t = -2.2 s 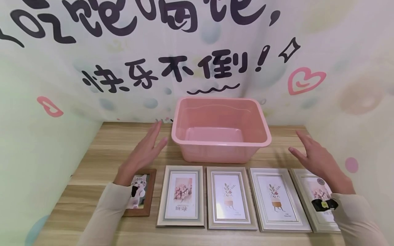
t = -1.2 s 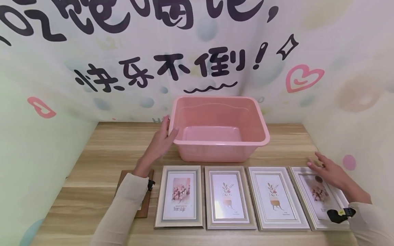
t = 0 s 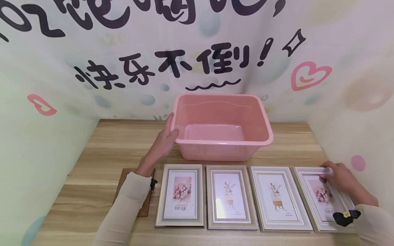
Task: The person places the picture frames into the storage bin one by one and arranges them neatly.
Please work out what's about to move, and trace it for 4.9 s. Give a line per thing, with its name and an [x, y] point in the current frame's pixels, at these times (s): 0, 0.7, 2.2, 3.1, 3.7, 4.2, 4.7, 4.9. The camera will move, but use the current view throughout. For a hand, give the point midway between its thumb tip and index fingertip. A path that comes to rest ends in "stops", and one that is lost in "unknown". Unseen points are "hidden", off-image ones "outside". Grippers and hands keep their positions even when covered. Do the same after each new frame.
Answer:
white picture frame with bouquet print: [324, 197] [329, 193] [330, 136] [288, 90] [260, 99] [253, 109] [249, 115] [248, 118]
right hand: [322, 171] [335, 166] [359, 111] [319, 75] [279, 83] [266, 96] [256, 104] [253, 106]

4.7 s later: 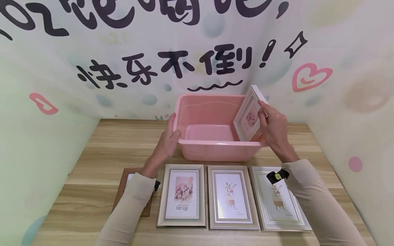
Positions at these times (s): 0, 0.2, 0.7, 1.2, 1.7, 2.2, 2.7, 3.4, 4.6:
right hand: [259, 105] [255, 107] [254, 111] [257, 112] [273, 114] [282, 145] [282, 162] [278, 171] [278, 170]

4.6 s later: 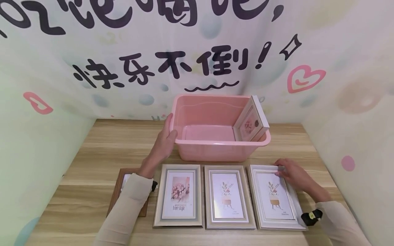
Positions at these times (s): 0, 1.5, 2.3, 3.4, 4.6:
white picture frame with potted plant print: [275, 196] [285, 188] [291, 160] [272, 101] [244, 108]
right hand: [274, 170] [294, 168] [314, 138] [306, 84] [259, 93]

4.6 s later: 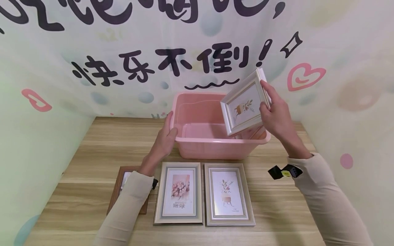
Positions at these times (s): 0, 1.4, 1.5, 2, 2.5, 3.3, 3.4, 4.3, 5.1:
white picture frame with potted plant print: [245, 106] [238, 119] [238, 119] [237, 120] [239, 121] [244, 121] stops
right hand: [260, 91] [241, 109] [241, 109] [242, 110] [246, 111] [248, 113] [247, 116] [240, 156] [230, 168]

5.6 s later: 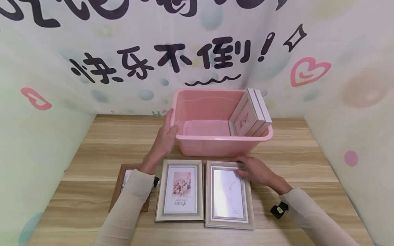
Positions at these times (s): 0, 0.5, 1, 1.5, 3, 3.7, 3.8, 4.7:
beige picture frame with potted plant print: [228, 194] [231, 196] [233, 199] [235, 191] [257, 113] [250, 92] [249, 91] [238, 106]
right hand: [233, 167] [233, 166] [235, 171] [239, 163] [283, 87] [272, 69] [270, 70] [251, 89]

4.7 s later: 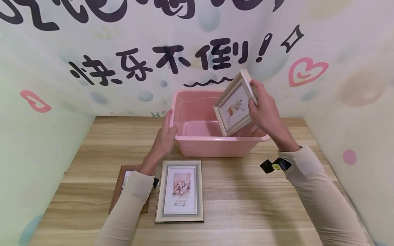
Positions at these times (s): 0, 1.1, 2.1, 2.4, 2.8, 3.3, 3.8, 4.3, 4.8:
beige picture frame with potted plant print: [236, 107] [232, 117] [231, 119] [232, 119] [233, 119] [237, 117] stops
right hand: [249, 90] [238, 105] [237, 105] [239, 105] [239, 106] [228, 113] [212, 147] [196, 166] [191, 169]

